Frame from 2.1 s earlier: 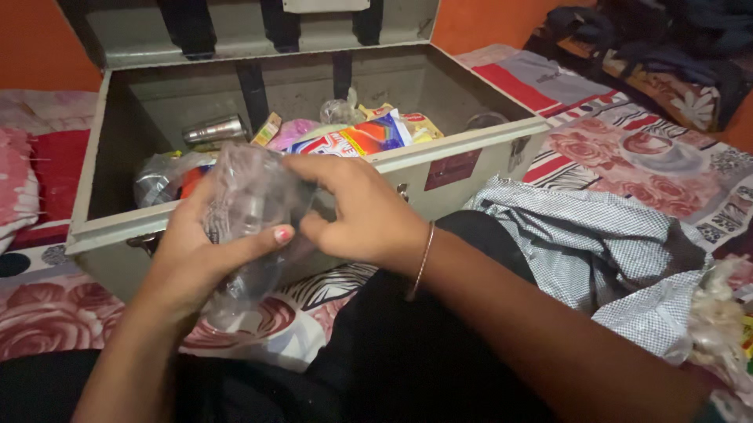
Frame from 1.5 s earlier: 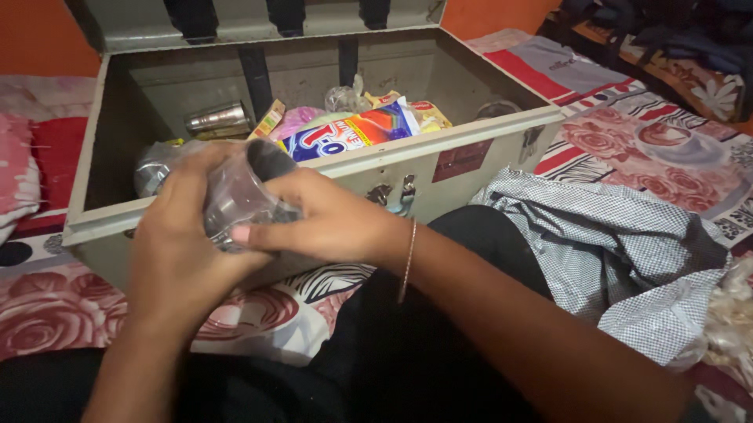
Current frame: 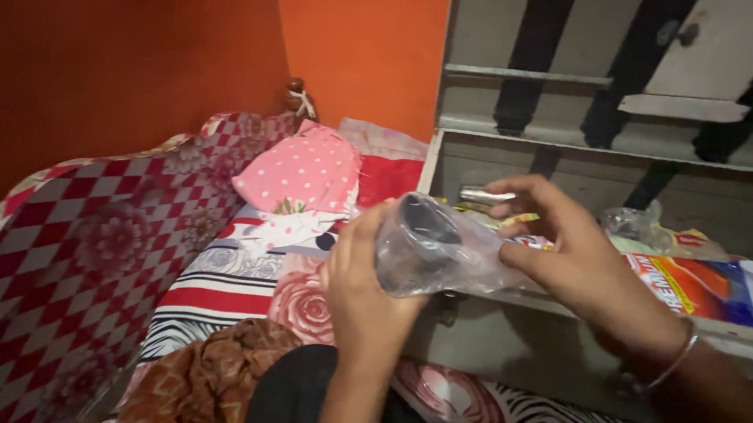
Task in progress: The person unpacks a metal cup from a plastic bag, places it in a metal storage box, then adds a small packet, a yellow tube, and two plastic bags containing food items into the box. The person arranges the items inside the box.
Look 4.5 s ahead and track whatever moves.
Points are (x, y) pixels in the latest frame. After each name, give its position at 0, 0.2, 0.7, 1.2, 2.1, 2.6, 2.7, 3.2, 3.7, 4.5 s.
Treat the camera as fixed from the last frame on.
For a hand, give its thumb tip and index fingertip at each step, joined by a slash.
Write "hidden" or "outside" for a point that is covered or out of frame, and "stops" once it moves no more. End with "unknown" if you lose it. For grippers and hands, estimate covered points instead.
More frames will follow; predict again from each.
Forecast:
steel tumbler with sticker: (414, 244) (424, 249) (402, 251) (411, 257) (418, 256) (468, 245) (473, 248) (450, 240) (316, 268) (281, 305)
clear plastic bag: (447, 249) (451, 257) (434, 235) (430, 253) (458, 247) (514, 255) (513, 264) (485, 262) (288, 274) (159, 264)
left hand: (439, 271)/(385, 205) (443, 277)/(391, 207) (419, 275)/(365, 214) (414, 282)/(370, 221) (422, 284)/(389, 218) (446, 277)/(467, 195) (439, 269)/(480, 195) (426, 266)/(466, 190) (269, 301)/(269, 236) (177, 306)/(116, 264)
right hand: (508, 256)/(492, 200) (490, 268)/(460, 215) (604, 178)/(577, 180) (460, 266)/(450, 220) (646, 235)/(681, 115) (531, 258)/(521, 231) (540, 261)/(523, 241) (481, 266)/(468, 241) (366, 283)/(356, 268) (305, 315)/(310, 293)

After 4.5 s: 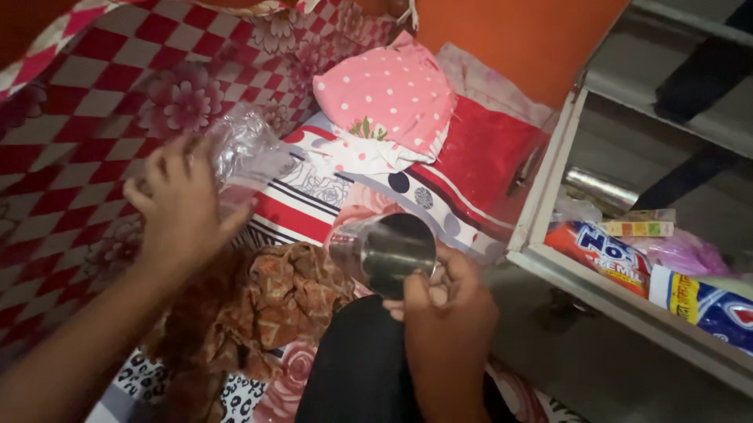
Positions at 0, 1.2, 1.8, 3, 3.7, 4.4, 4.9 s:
steel tumbler with sticker: (386, 253) (507, 312) outside (487, 404) (366, 317) (380, 263) (389, 256)
clear plastic bag: (245, 153) (276, 195) (276, 195) (276, 195) (276, 195) (276, 195) (282, 133)
brown-orange patterned cloth: (259, 311) hidden hidden outside (324, 382) (255, 365) (255, 365)
left hand: (254, 206)/(201, 139) (735, 332)/(569, 273) (494, 134)/(566, 231) (435, 223)/(438, 254) (385, 251)/(352, 226) (236, 252)/(172, 205) (265, 185)/(222, 144)
right hand: (415, 276)/(423, 250) (525, 330)/(513, 285) outside outside/(642, 398) outside/(486, 384) (410, 280)/(410, 243) (418, 269)/(417, 238)

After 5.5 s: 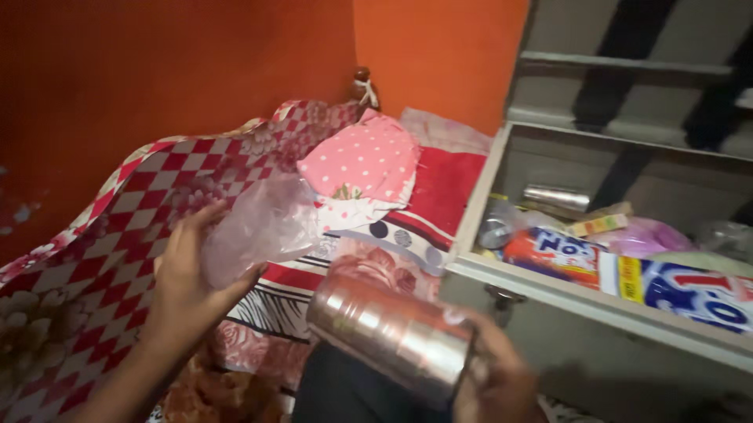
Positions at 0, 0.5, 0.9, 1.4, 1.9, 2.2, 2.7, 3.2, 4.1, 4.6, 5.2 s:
steel tumbler with sticker: (391, 335) (554, 247) (504, 293) (502, 285) (462, 287) (436, 302) (390, 339) (387, 350) (404, 380) (398, 421) (623, 372)
clear plastic bag: (261, 229) (494, 306) (579, 336) (617, 326) (593, 326) (546, 343) (427, 345) (408, 365) outside outside (638, 389)
left hand: (261, 269)/(218, 205) (377, 290)/(360, 190) (430, 313)/(430, 198) (464, 335)/(455, 224) (450, 345)/(438, 231) (445, 346)/(420, 235) (386, 318)/(345, 221) (346, 278)/(357, 248) (393, 325)/(371, 321) (374, 293)/(387, 332) (581, 191)/(602, 242)
right hand: (458, 333)/(448, 296) (640, 306)/(637, 237) (574, 313)/(573, 257) (583, 326)/(628, 252) (438, 421)/(449, 317) outside/(427, 317) (479, 359)/(579, 252) (399, 363)/(430, 267) (403, 399)/(417, 322) (383, 410)/(398, 346) (723, 235)/(648, 247)

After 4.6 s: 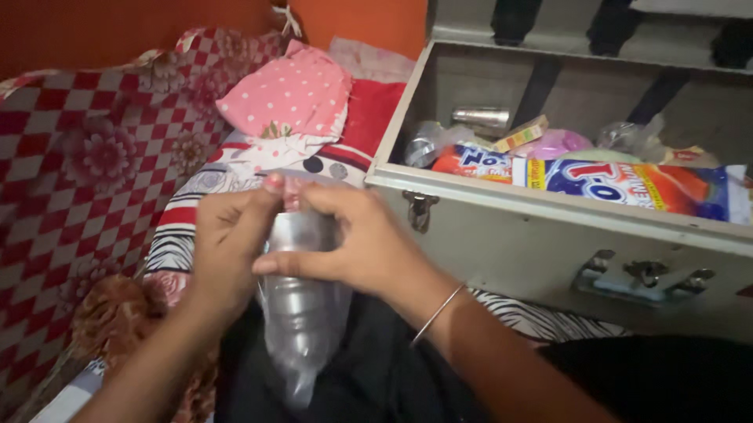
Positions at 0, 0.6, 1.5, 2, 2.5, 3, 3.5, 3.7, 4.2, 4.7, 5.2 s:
steel tumbler with sticker: (301, 294) (473, 207) (665, 109) (661, 135) (638, 111) (655, 58) (670, 42) (687, 36) (650, 31) (640, 41) (637, 44)
clear plastic bag: (301, 294) (468, 213) (664, 122) (660, 142) (640, 121) (641, 73) (657, 62) (676, 51) (645, 54) (633, 62) (633, 64)
plastic-wrapped ribbed steel tumbler: (428, 146) (428, 146) (428, 146) (426, 150) (412, 156) (492, 65) (515, 34) (504, 63) (508, 98) (506, 106) (503, 106)
left hand: (271, 190)/(295, 229) (424, 41)/(447, 91) (495, 86)/(480, 81) (445, 167)/(441, 145) (431, 165)/(417, 159) (474, 45)/(491, 54) (491, 26)/(512, 30) (503, 55)/(501, 72) (503, 91)/(502, 107) (503, 99)/(500, 116) (499, 105)/(498, 121)
right hand: (264, 270)/(290, 227) (547, 70)/(489, 92) (704, 19)/(707, 71) (684, 69)/(680, 102) (687, 72)/(667, 83) (704, 36)/(694, 32) (731, 25)/(710, 32) (749, 22)/(719, 27) (711, 23)/(679, 28) (705, 28)/(699, 5) (682, 49)/(681, 9)

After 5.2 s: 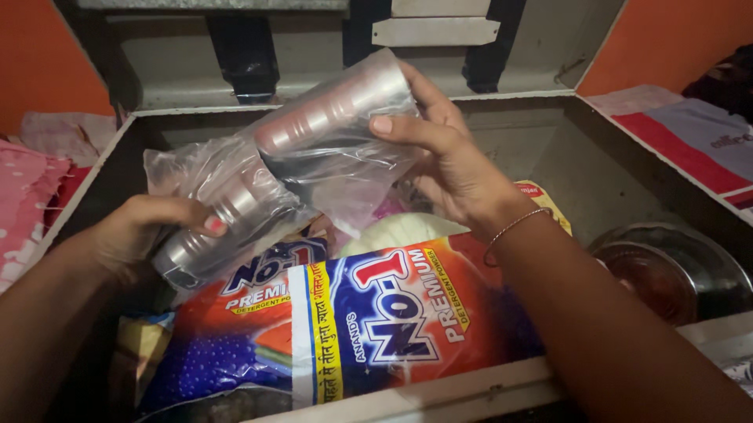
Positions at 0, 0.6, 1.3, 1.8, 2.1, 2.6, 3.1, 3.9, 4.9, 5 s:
steel tumbler with sticker: (332, 120) (328, 140) (343, 194) (315, 243) (318, 253) (314, 256) (320, 261) (317, 283) (352, 250) (348, 250)
clear plastic bag: (339, 147) (330, 165) (353, 205) (330, 254) (336, 265) (329, 268) (333, 270) (328, 288) (352, 253) (349, 253)
plastic-wrapped ribbed steel tumbler: (221, 214) (224, 209) (101, 102) (198, 116) (235, 131) (282, 148) (298, 162) (276, 229) (259, 206) (257, 205)
left hand: (203, 223)/(234, 227) (209, 236)/(254, 179) (60, 106)/(113, 92) (188, 131)/(227, 115) (242, 162)/(249, 114) (301, 200)/(270, 118) (277, 56)/(258, 0) (280, 173)/(265, 175) (268, 158)/(275, 152) (265, 159)/(272, 152)
right hand: (380, 126)/(371, 63) (372, 131)/(353, 115) (334, 206)/(334, 132) (303, 248)/(294, 186) (309, 250)/(307, 200) (308, 234)/(309, 170) (305, 256)/(310, 176) (292, 309)/(283, 212) (314, 253)/(314, 220) (309, 250)/(301, 219)

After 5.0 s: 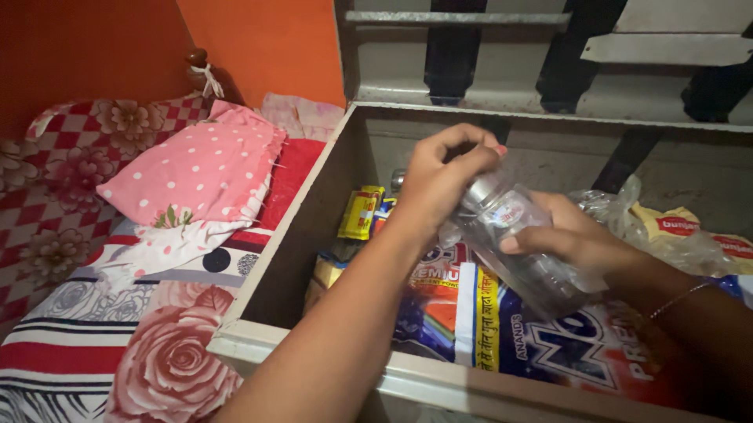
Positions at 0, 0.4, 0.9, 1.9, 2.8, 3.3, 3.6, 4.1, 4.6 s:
steel tumbler with sticker: (535, 253) (521, 231) (505, 216) (534, 192) (532, 213) (565, 246) (586, 215) (622, 205) (615, 199)
clear plastic bag: (535, 256) (521, 240) (500, 222) (526, 201) (526, 219) (565, 250) (588, 226) (622, 220) (618, 216)
plastic-wrapped ribbed steel tumbler: (480, 194) (470, 196) (456, 200) (448, 183) (487, 190) (501, 193) (533, 175) (577, 173) (573, 174)
bare steel tumbler: (399, 180) (399, 180) (399, 180) (399, 180) (399, 180) (399, 180) (399, 180) (519, 173) (483, 178)
left hand: (493, 158)/(497, 152) (465, 151)/(465, 154) (427, 154)/(425, 162) (394, 141)/(398, 150) (497, 149)/(494, 149) (495, 135)/(496, 140) (449, 148)/(435, 173) (481, 211)/(447, 183) (447, 200)/(443, 168)
right hand: (505, 243)/(489, 215) (487, 255)/(487, 207) (483, 271)/(497, 175) (514, 245)/(536, 151) (491, 253)/(517, 194) (519, 233)/(513, 214) (551, 221)/(565, 166) (588, 216)/(612, 174) (596, 220)/(610, 185)

